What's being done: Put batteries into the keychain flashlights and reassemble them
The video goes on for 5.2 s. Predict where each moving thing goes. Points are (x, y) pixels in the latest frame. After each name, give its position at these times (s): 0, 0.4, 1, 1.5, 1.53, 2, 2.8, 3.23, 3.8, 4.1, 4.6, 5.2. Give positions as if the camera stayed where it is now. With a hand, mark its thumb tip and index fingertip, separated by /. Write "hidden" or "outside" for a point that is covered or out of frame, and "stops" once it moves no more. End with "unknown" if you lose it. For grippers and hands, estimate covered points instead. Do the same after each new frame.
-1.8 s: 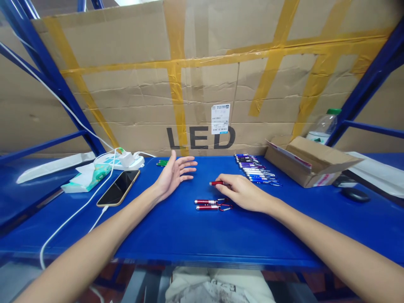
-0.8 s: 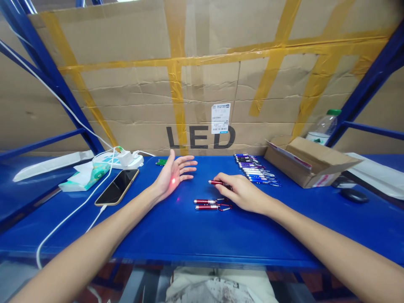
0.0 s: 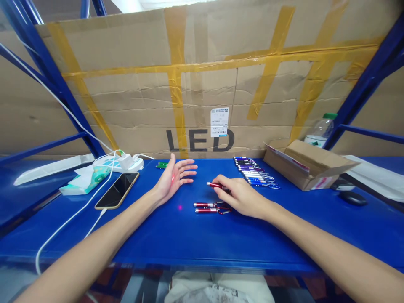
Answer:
left hand: (175, 152)/(195, 162) (174, 152)/(195, 161) (175, 152)/(195, 162) (176, 152)/(196, 162) (176, 152)/(196, 162) (174, 152)/(197, 162) (175, 151)/(196, 162) (175, 152)/(196, 162) (176, 152)/(196, 163) (175, 152)/(196, 162) (180, 154)/(198, 164) (209, 190)/(206, 189)
right hand: (215, 189)/(212, 190) (216, 188)/(213, 190) (215, 190)/(210, 193) (215, 191)/(209, 194) (215, 191)/(209, 193) (213, 192)/(206, 194) (215, 191)/(208, 191) (214, 192)/(207, 193) (214, 191)/(208, 193) (214, 191)/(207, 192) (214, 190)/(204, 187) (212, 194)/(212, 194)

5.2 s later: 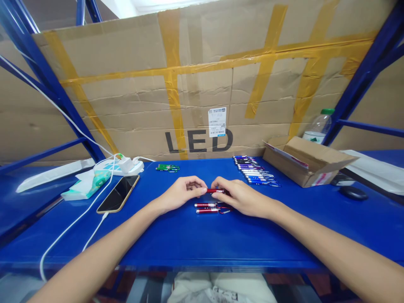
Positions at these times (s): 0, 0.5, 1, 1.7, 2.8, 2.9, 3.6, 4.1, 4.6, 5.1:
red keychain flashlight: (213, 191) (211, 189) (203, 185) stops
red keychain flashlight: (205, 205) (205, 205) (205, 205) (216, 179) (215, 184) (217, 183) (216, 187) (217, 183) (213, 187) (215, 187)
left hand: (210, 190)/(207, 189) (207, 189)/(206, 190) (200, 182)/(198, 182) (184, 157)/(192, 165) (168, 151)/(190, 159) (169, 151)/(190, 160) (169, 151)/(191, 160) (169, 150)/(191, 160) (168, 151)/(191, 160) (173, 152)/(195, 161)
right hand: (213, 194)/(213, 194) (215, 191)/(214, 192) (209, 204)/(205, 207) (217, 183)/(211, 183) (215, 188)/(210, 188) (216, 188)/(211, 189) (215, 191)/(209, 191) (215, 187)/(210, 185) (215, 191)/(205, 187) (215, 192)/(207, 189)

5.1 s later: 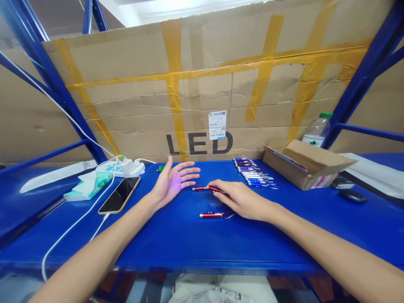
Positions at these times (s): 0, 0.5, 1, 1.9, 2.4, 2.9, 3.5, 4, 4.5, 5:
red keychain flashlight: (214, 189) (213, 189) (212, 191) (214, 195) (210, 200) (204, 194) stops
red keychain flashlight: (211, 215) (211, 215) (211, 215) (211, 215) (211, 215) (211, 215) (211, 194) (214, 191) (214, 194) (215, 191)
right hand: (214, 194)/(206, 191) (213, 194)/(205, 190) (212, 195)/(204, 191) (212, 199)/(207, 195) (213, 198)/(213, 202) (211, 201)/(204, 201) (211, 196)/(212, 195) (211, 195)/(202, 194) (213, 199)/(202, 197) (214, 195)/(205, 193)

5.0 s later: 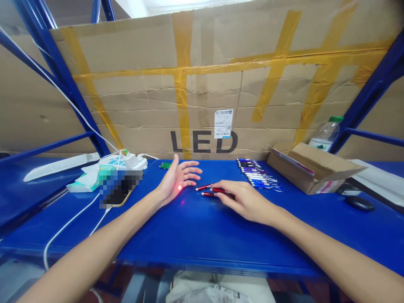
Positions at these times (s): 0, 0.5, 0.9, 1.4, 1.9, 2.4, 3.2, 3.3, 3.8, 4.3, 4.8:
right hand: (218, 194)/(209, 192) (218, 195)/(210, 193) (220, 195)/(215, 192) (221, 193)/(217, 190) (222, 190)/(218, 188) (218, 199)/(211, 198) (216, 195)/(206, 193) stops

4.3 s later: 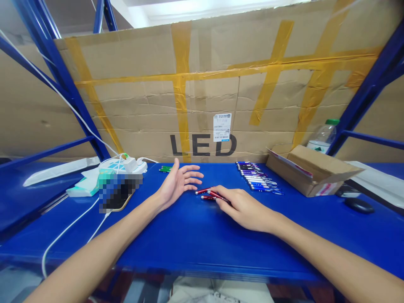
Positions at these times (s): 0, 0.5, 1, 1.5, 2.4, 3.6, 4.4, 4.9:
red keychain flashlight: (203, 191) (203, 191) (203, 191) (205, 193) (205, 191) (189, 184) (170, 177) (168, 173)
red keychain flashlight: (209, 199) (209, 199) (209, 199) (209, 198) (205, 194) (188, 186) (170, 179) (167, 175)
red keychain flashlight: (216, 195) (216, 195) (215, 205) (214, 201) (206, 197) (188, 189) (169, 180) (167, 177)
left hand: (179, 155)/(200, 168) (180, 156)/(200, 169) (202, 176)/(204, 180) (213, 203)/(212, 192) (206, 199)/(209, 194) (191, 189)/(193, 185) (165, 179)/(170, 177) (164, 174)/(168, 172)
right hand: (216, 200)/(206, 197) (217, 200)/(206, 197) (216, 207)/(215, 207) (216, 203)/(222, 202) (223, 193)/(218, 194) (222, 195)/(221, 194) stops

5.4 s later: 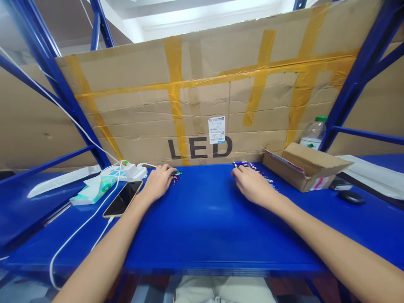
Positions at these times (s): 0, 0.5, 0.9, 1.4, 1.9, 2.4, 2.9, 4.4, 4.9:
bunch of blue keychain flashlights: (254, 184) (254, 183) (253, 184) (212, 201) (215, 193) stops
blue keychain flashlight: hidden (255, 187) (254, 188) (213, 206) (215, 198) (216, 196) (215, 195) (210, 188) (211, 189)
left hand: (173, 176)/(177, 172) (194, 184)/(198, 180) (195, 185)/(198, 181) (197, 188)/(200, 184) (198, 190)/(201, 186) (198, 190)/(200, 188) (198, 181)/(201, 179) (206, 190)/(207, 190) (208, 192)/(208, 192)
right hand: (239, 178)/(234, 180) (259, 184)/(255, 181) (257, 189)/(255, 185) (216, 207)/(213, 201) (216, 199)/(215, 195) (219, 197)/(218, 195) (218, 195)/(218, 197) (217, 189)/(210, 186) (220, 189)/(213, 189)

